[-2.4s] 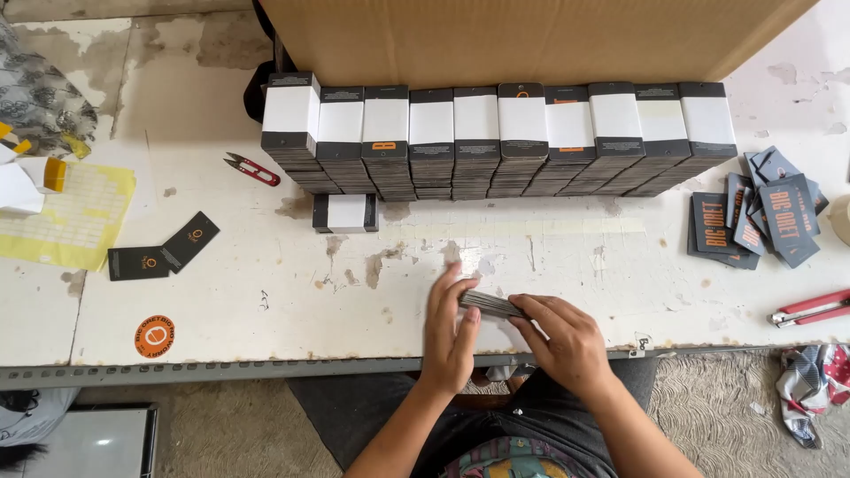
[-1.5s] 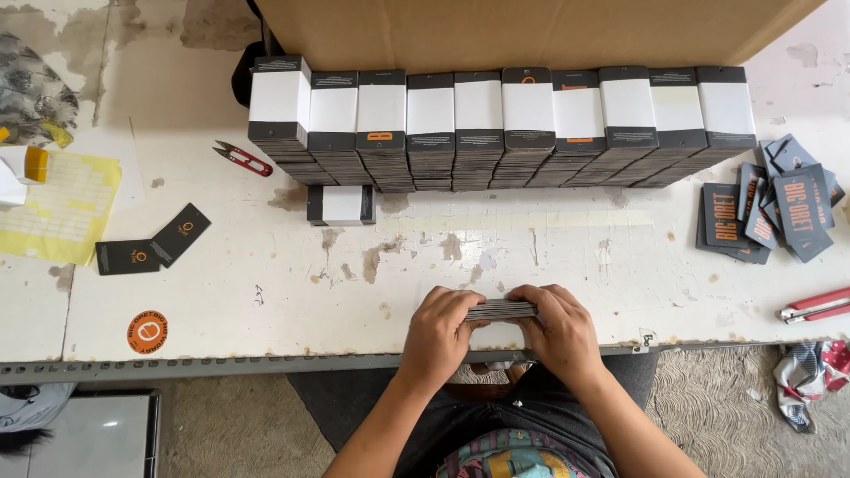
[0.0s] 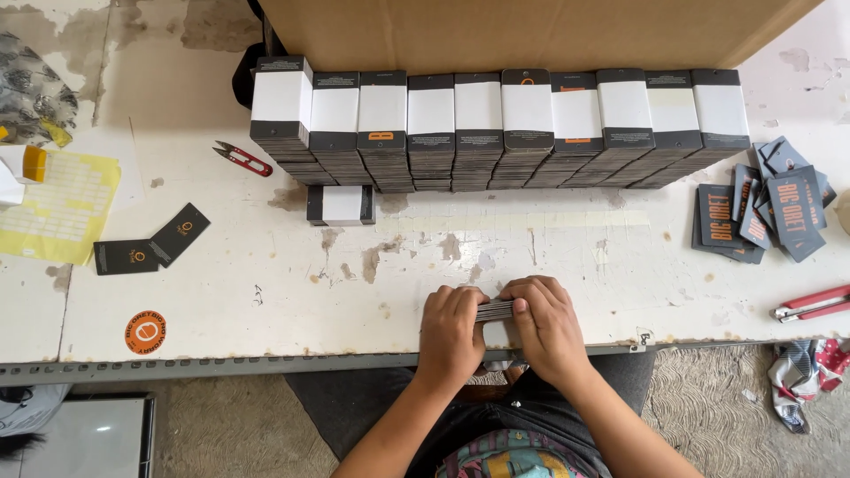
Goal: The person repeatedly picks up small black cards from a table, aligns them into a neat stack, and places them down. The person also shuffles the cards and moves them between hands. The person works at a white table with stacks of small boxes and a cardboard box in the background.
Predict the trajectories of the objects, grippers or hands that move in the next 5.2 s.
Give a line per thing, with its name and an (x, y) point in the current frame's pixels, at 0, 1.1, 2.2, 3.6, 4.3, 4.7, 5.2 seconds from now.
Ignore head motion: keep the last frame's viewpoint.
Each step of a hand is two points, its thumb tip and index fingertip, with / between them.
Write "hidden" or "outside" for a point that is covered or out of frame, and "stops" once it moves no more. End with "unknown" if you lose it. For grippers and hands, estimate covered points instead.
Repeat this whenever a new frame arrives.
stack of black cards: (494, 311) (506, 307) (505, 313) (509, 344) (511, 391) (512, 399) (519, 384)
left hand: (474, 317)/(485, 304) (475, 303)/(480, 313) (463, 321)/(484, 306) (472, 341)/(485, 327) (521, 400)/(533, 373) (524, 399)/(529, 379) (531, 391)/(539, 378)
right hand: (520, 301)/(505, 300) (556, 288)/(519, 286) (532, 312)/(523, 293) (549, 337)/(538, 328) (497, 441)/(538, 398) (495, 438)/(529, 404) (518, 444)/(542, 395)

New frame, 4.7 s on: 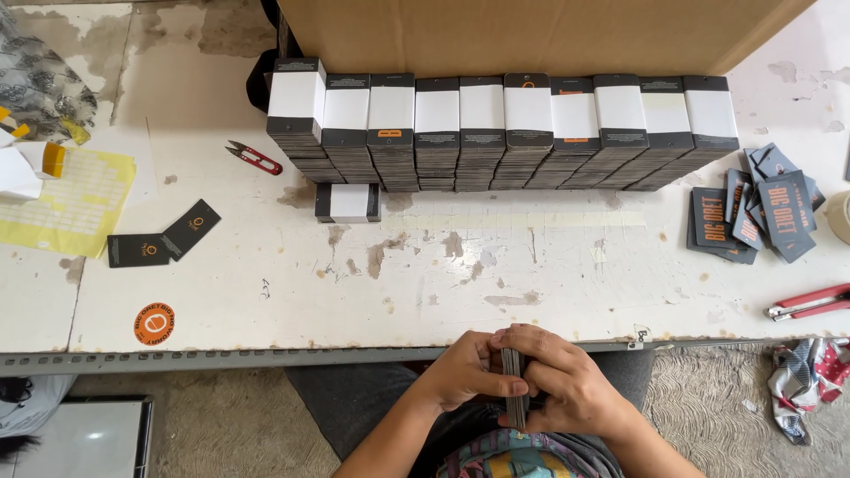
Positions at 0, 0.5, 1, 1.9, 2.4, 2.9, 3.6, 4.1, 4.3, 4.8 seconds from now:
stack of black cards: (514, 385) (521, 371) (472, 311) (463, 322) (457, 311) (465, 328) (478, 329) (481, 326) (480, 324) (478, 319)
black card with orange print: (712, 218) (712, 218) (712, 218) (642, 266) (632, 274) (445, 315) hidden hidden hidden hidden
black card with orange print: hidden hidden hidden (695, 225) (695, 225) (695, 225) (695, 225) (695, 225) (695, 225) (668, 240)
left hand: (526, 386)/(531, 367) (532, 377)/(541, 366) (467, 310)/(496, 295) (455, 327)/(486, 306) (447, 314)/(483, 291) (459, 321)/(474, 298) (482, 334)/(490, 322) (491, 336)/(501, 314) (489, 339)/(502, 306) (480, 325)/(503, 301)
right hand: (498, 422)/(530, 390) (520, 429)/(543, 382) (681, 259)/(705, 241) (658, 278)/(669, 246) (655, 278)/(656, 263) (485, 333)/(475, 328) (481, 380)/(496, 331) (496, 398)/(505, 331) (565, 265)/(595, 229) (652, 267)/(678, 252)

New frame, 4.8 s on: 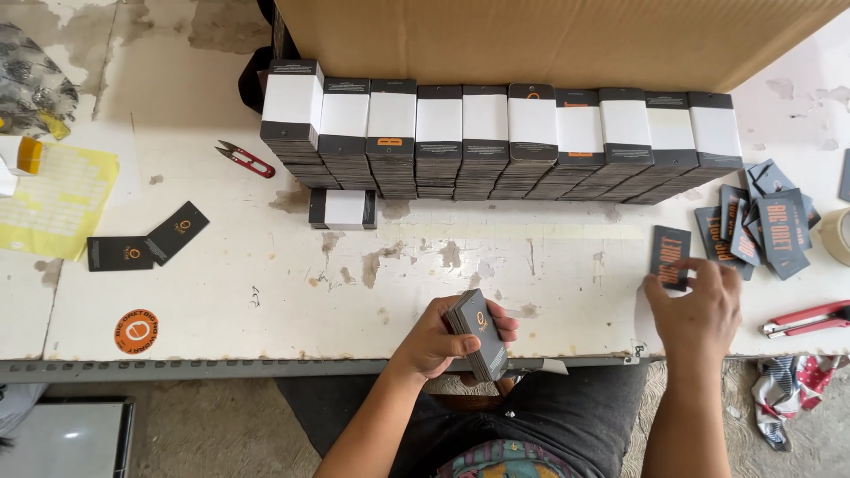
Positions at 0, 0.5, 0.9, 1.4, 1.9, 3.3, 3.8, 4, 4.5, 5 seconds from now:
black card with orange print: (669, 258) (577, 331) (483, 343) hidden hidden hidden hidden hidden hidden hidden
black card with orange print: (744, 236) (744, 236) (744, 236) (744, 236) (744, 236) (732, 241) (591, 350) (507, 357) (492, 340) hidden
left hand: (479, 343)/(502, 316) (472, 338)/(499, 319) (469, 335)/(482, 324) (472, 342)/(496, 325) (477, 342)/(500, 325) (483, 347)/(508, 324) (480, 345)/(508, 322) (482, 349)/(498, 327) (500, 350)/(499, 333) (482, 342)/(505, 329)
right hand: (650, 282)/(676, 268) (559, 328)/(558, 324) (497, 427)/(477, 339) (490, 410)/(485, 334) (483, 409)/(483, 330) (709, 262)/(747, 242) (628, 313)/(613, 311) (508, 335)/(498, 301) (496, 370)/(503, 328) (500, 392)/(509, 351)

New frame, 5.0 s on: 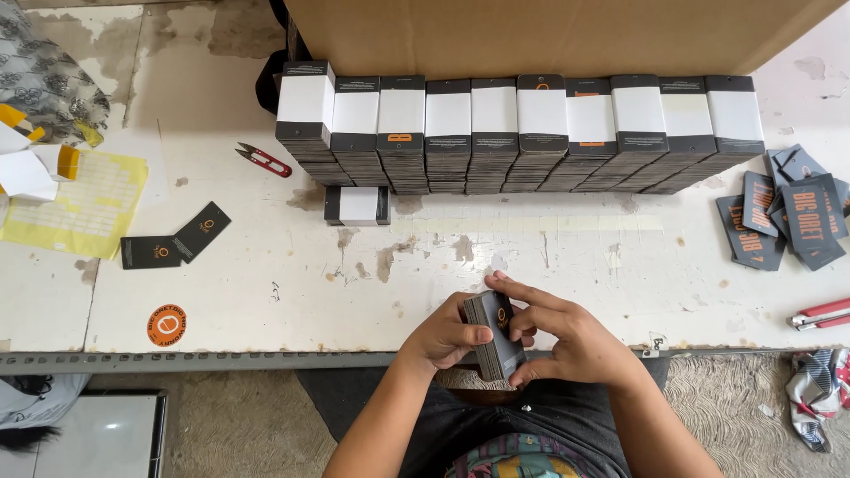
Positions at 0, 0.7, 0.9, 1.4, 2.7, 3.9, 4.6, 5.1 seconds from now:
black card with orange print: (814, 220) (814, 220) (814, 220) (825, 209) (498, 336) hidden hidden hidden
left hand: (492, 335)/(516, 322) (502, 342)/(514, 323) (494, 337)/(519, 315) (493, 341)/(520, 320) (501, 340)/(509, 325) (506, 340)/(519, 330) (479, 322)/(511, 322) (519, 336)/(516, 318)
right hand: (511, 383)/(520, 344) (506, 386)/(521, 344) (519, 396)/(516, 340) (738, 218)/(801, 195) (501, 328)/(500, 292) (507, 386)/(532, 348) (489, 371)/(520, 344) (472, 374)/(509, 340)

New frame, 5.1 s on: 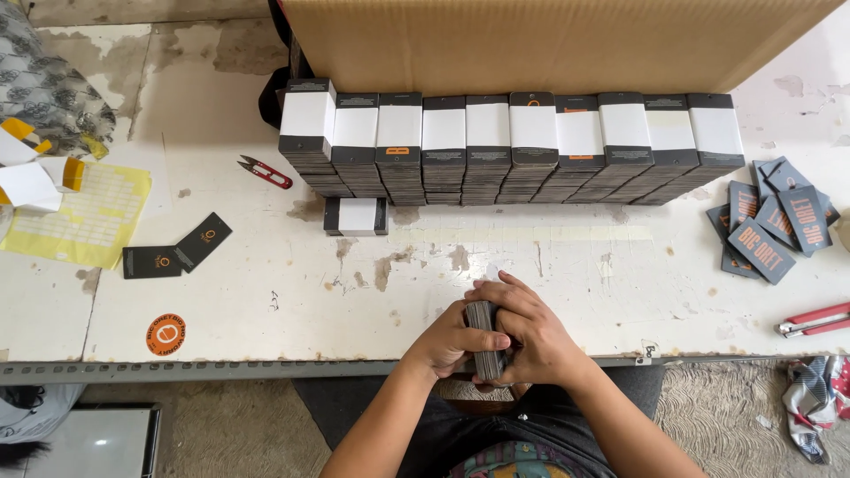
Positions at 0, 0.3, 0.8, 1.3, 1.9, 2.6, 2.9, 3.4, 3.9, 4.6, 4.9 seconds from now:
black card with orange print: (761, 251) (761, 251) (717, 244) (606, 302) (533, 310) (495, 337) (493, 335) hidden hidden hidden hidden
left hand: (513, 342)/(511, 324) (509, 342)/(523, 318) (505, 334)/(520, 314) (502, 333)/(517, 311) (501, 344)/(510, 319) (493, 343)/(509, 315) (496, 341)/(508, 320) (494, 335)/(504, 321) (508, 345)/(509, 328) (491, 340)/(510, 313) (487, 341)/(512, 317)
right hand: (468, 379)/(504, 345) (557, 335)/(559, 296) (702, 253)/(725, 225) (615, 284)/(606, 267) (541, 295)/(539, 282) (493, 319)/(492, 294) (497, 320)/(497, 300) (488, 380)/(505, 342) (486, 369)/(498, 339) (524, 403)/(513, 329) (664, 239)/(700, 210)

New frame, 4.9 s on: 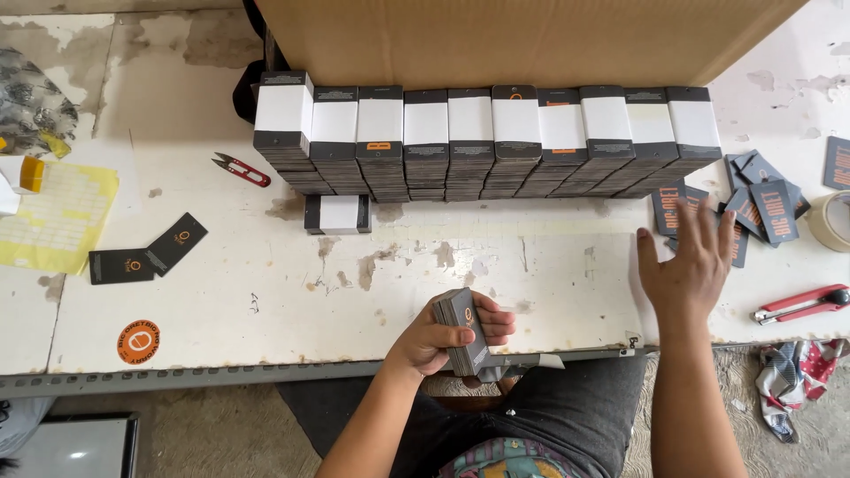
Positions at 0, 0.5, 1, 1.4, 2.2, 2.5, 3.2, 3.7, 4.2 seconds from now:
stack of black cards: (461, 332) (457, 329) (458, 330) (466, 335) (468, 332) (472, 335) (486, 308) (479, 307) (479, 316)
black card with orange print: (671, 206) (659, 240) (535, 335) (489, 339) hidden hidden hidden hidden hidden
left hand: (473, 336)/(497, 311) (468, 333)/(492, 308) (470, 329)/(496, 309) (475, 337)/(490, 313) (492, 345)/(493, 316) (498, 341)/(498, 315) (472, 301)/(432, 265) (466, 293)/(471, 292) (466, 319)/(468, 301)
right hand: (645, 230)/(679, 201) (693, 263)/(694, 240) (562, 306)/(543, 313) (479, 306)/(469, 289) (470, 377)/(498, 336) (467, 378)/(496, 335) (501, 326)/(503, 297) (486, 322)/(490, 292) (504, 324)/(497, 299)

